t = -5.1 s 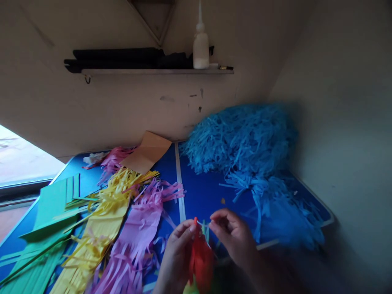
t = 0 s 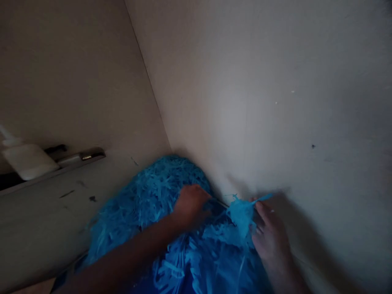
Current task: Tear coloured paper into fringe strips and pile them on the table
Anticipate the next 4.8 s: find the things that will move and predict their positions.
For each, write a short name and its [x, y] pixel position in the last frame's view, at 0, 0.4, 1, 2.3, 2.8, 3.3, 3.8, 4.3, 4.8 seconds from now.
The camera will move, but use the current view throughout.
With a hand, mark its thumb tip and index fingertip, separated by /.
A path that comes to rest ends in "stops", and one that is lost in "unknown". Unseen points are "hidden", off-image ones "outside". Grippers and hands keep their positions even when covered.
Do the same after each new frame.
blue paper tassel: [243, 215] [262, 220] [251, 227] [238, 242] [243, 243] [232, 285] outside hidden hidden
left hand: [207, 210]/[208, 199] [231, 247]/[231, 233] [205, 242]/[201, 242] unknown
right hand: [256, 204]/[251, 203] [290, 212]/[284, 210] [277, 217]/[278, 226] [252, 217]/[247, 217] [257, 217]/[252, 215] [240, 249]/[236, 244] outside unknown

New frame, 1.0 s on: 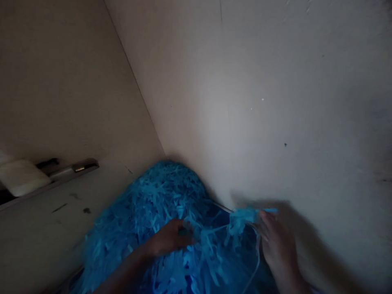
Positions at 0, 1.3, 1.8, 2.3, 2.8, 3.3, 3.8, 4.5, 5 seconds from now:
blue paper tassel: [241, 222] [229, 238] [234, 238] [224, 278] outside hidden hidden hidden hidden
right hand: [262, 211]/[265, 219] [240, 213]/[237, 213] [245, 212]/[242, 212] [231, 243]/[228, 240] outside unknown

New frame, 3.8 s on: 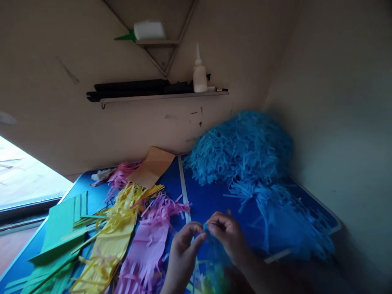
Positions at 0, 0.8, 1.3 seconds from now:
blue paper tassel: [213, 257] [209, 262] [216, 265]
bunch of red and green paper tassels: [219, 280] [236, 271] [237, 273]
left hand: [206, 233]/[203, 236] [204, 229]/[204, 227] [212, 229]/[210, 226]
right hand: [208, 225]/[205, 230] [219, 216]/[208, 207] [223, 219]/[217, 201]

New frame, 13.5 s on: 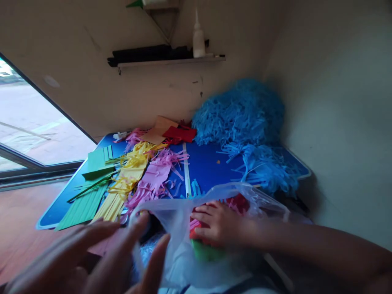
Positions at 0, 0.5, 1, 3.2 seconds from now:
clear plastic bag of coloured paper: [211, 237] [217, 220] [216, 214] [220, 241]
large red fringed paper stack: [232, 207] [222, 215] [214, 218] [287, 164]
right hand: [202, 240]/[195, 233] [217, 246]/[215, 246] [223, 241]/[216, 228] [256, 233]/[259, 241]

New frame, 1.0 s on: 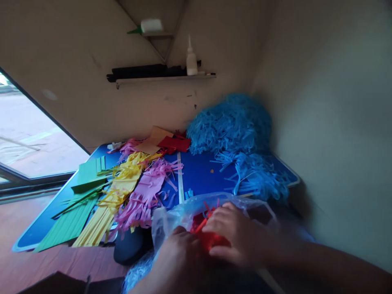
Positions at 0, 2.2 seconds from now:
clear plastic bag of coloured paper: [208, 227] [210, 255]
large red fringed paper stack: [209, 232] [279, 172]
right hand: [214, 255]/[207, 241] [244, 244]/[248, 253]

